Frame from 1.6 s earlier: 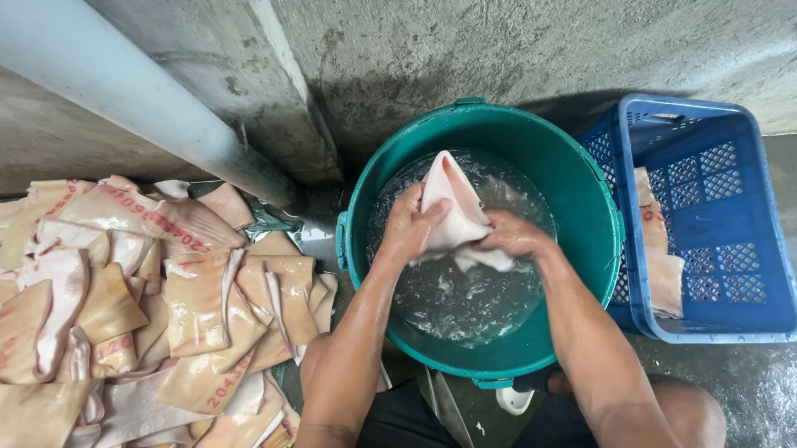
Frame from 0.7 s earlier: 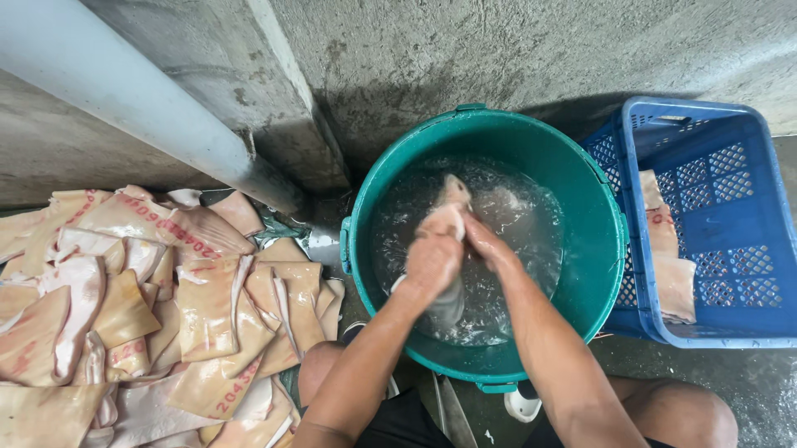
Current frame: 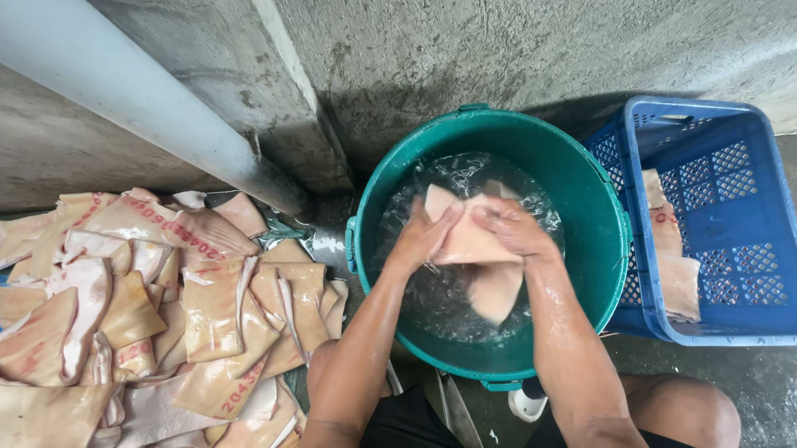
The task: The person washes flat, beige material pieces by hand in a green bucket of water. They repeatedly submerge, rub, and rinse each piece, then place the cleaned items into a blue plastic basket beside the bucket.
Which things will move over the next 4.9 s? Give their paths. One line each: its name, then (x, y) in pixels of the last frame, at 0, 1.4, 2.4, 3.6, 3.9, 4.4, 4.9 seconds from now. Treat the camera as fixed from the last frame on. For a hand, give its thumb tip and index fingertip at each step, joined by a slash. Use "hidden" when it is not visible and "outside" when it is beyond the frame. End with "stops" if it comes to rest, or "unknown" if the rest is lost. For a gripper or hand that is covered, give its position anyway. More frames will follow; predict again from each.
small plain pig skin piece: (476, 246) (437, 233) (404, 162) (369, 187) (371, 218) stops
left hand: (458, 209)/(425, 209) (444, 241)/(431, 250) (393, 190)/(384, 173) (379, 220)/(369, 203) (492, 220)/(490, 195) (479, 227)/(481, 197) (474, 218)/(475, 190)
right hand: (475, 215)/(466, 213) (441, 229)/(441, 229) (447, 160)/(440, 149) (432, 175)/(432, 162) (493, 197)/(501, 178) (504, 197)/(507, 182) (500, 192)/(498, 185)

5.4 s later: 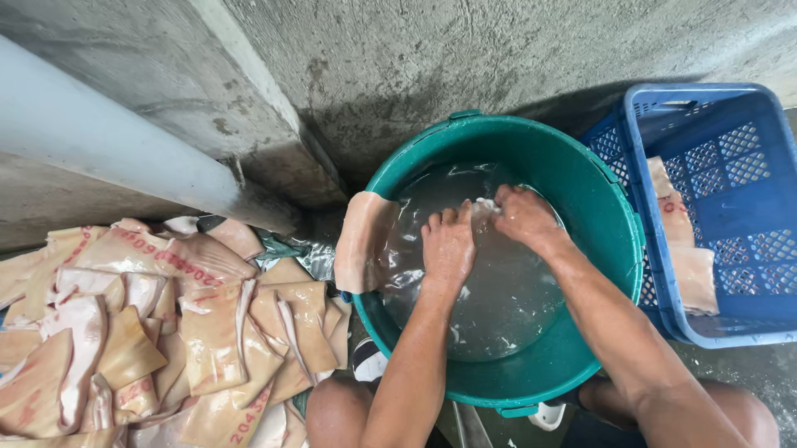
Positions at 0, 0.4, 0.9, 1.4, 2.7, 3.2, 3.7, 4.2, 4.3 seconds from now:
large pig skin piece with red stamped numbers: (486, 212) (483, 226) (483, 237) (485, 265) (502, 252) (497, 265) (484, 261) (479, 278) (482, 273)
left hand: (463, 234)/(464, 201) (454, 236)/(441, 196) (431, 206)/(432, 215) (450, 247)/(437, 227) (474, 240)/(457, 229) (474, 247)/(457, 229) (477, 257)/(471, 243) (475, 255)/(475, 235) (469, 245)/(468, 223)
right hand: (493, 222)/(500, 203) (497, 219)/(497, 211) (548, 280)/(532, 268) (501, 357)/(484, 324) (537, 283)/(530, 269) (549, 296)/(545, 285) (495, 274)/(492, 261) (518, 303)/(509, 297) (522, 318)/(508, 307)

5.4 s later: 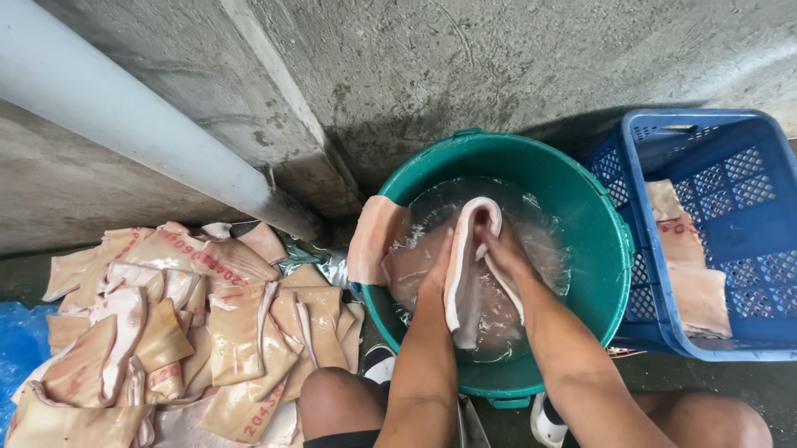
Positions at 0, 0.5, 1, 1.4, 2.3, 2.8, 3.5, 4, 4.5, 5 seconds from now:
large pig skin piece with red stamped numbers: (476, 255) (480, 274) (474, 276) (471, 263) (495, 230) (465, 242) (461, 277) (471, 245) (491, 241) (498, 220)
left hand: (453, 221)/(477, 224) (468, 264)/(467, 265) (451, 260)/(450, 259) (443, 244)/(442, 251) (414, 208)/(440, 206) (459, 259)/(453, 266) (457, 257)/(455, 260) (439, 230)/(429, 246) (482, 231)/(482, 231) (451, 207)/(453, 205)
right hand: (482, 225)/(481, 214) (483, 220)/(484, 211) (458, 243)/(477, 210) (487, 252)/(485, 249) (524, 212)/(508, 211) (491, 254)/(506, 245) (440, 234)/(434, 225) (486, 221)/(492, 202) (507, 198)/(520, 198) (532, 207)/(541, 172)

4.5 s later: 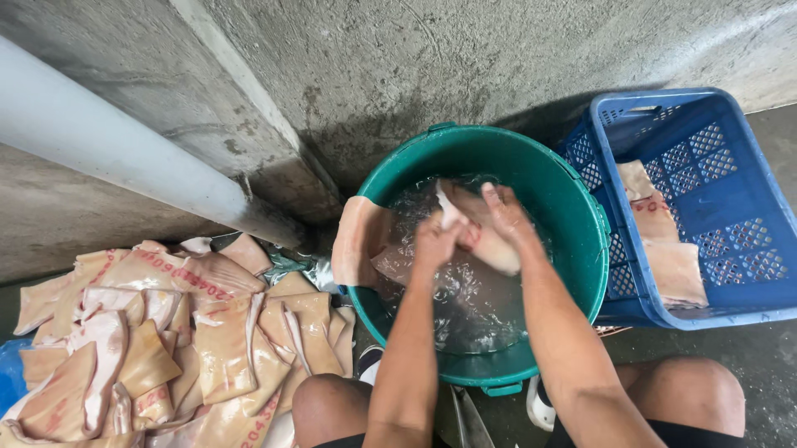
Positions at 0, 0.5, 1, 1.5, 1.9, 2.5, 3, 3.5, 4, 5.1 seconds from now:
large pig skin piece with red stamped numbers: (473, 231) (477, 210) (451, 228) (449, 250) (447, 241) (457, 256) (458, 251) (463, 261) (443, 228) (344, 186)
left hand: (463, 222)/(463, 222) (430, 201)/(432, 198) (435, 218)/(436, 226) (424, 226)/(426, 235) (410, 221)/(421, 228) (426, 222)/(427, 227) (433, 231)/(435, 229) (429, 216)/(444, 221) (452, 199)/(460, 204) (345, 268)/(340, 255)
right hand: (486, 187)/(498, 186) (509, 193)/(515, 158) (458, 218)/(479, 199) (436, 234)/(435, 218) (431, 229)/(428, 214) (454, 243)/(456, 234) (454, 249)/(460, 233) (439, 254)/(451, 222) (482, 231)/(479, 218) (351, 131)/(343, 95)

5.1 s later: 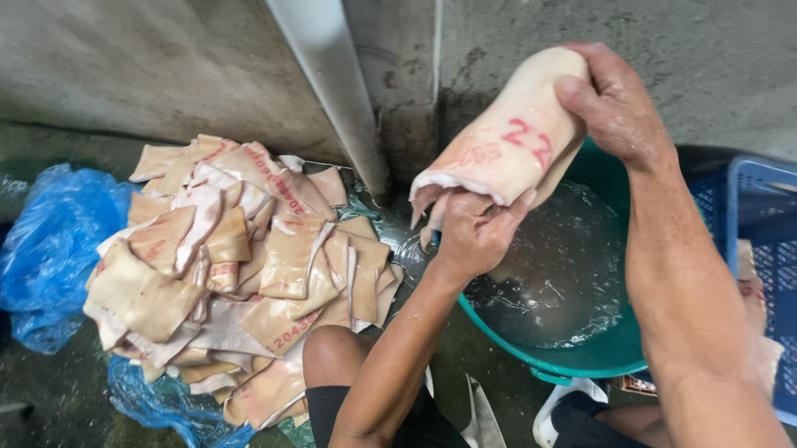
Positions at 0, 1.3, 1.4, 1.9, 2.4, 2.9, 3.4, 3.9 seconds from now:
large pig skin piece with red stamped numbers: (504, 143) (459, 234) (459, 234) (459, 234) (468, 222) (476, 237) (475, 254) (474, 245)
left hand: (527, 196)/(528, 183) (537, 261)/(531, 243) (554, 257)/(552, 237) (563, 266)/(566, 250) (473, 220)/(465, 191) (466, 207)/(442, 191) (454, 211)/(432, 214) (491, 303)/(479, 278)
right hand: (559, 90)/(556, 60) (552, 218)/(557, 205) (551, 241)/(559, 225) (510, 282)/(514, 272) (476, 217)/(482, 182) (493, 192)/(506, 196) (494, 221)/(488, 214) (505, 206)/(500, 187)

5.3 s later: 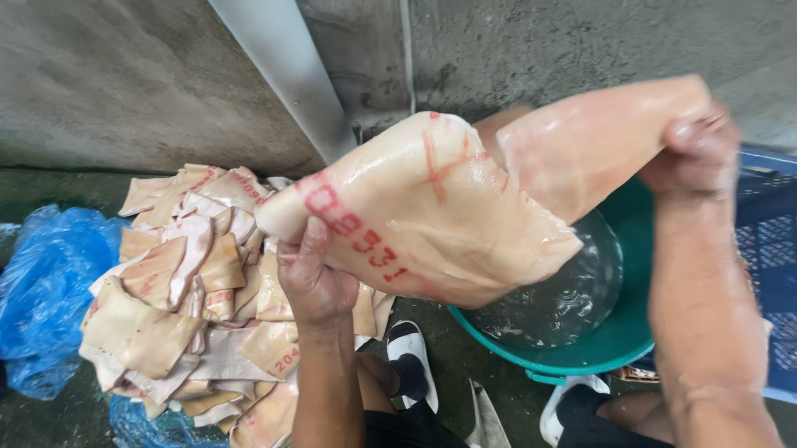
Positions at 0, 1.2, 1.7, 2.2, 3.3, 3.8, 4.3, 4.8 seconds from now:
small plain pig skin piece: (595, 143) (579, 269) outside outside outside (735, 250) (697, 249) (746, 219)
large pig skin piece with red stamped numbers: (423, 212) (509, 221) (750, 239) outside outside (775, 228) (713, 220) (762, 192)
left hand: (320, 221)/(313, 186) (545, 247)/(552, 225) (735, 303)/(762, 240) outside outside (749, 244)/(772, 216) (695, 275)/(714, 270) (775, 247)/(792, 217)
right hand: (670, 134)/(652, 108) (623, 220)/(610, 223) outside outside outside (742, 275)/(743, 281) (723, 285)/(725, 292) (761, 269)/(775, 266)

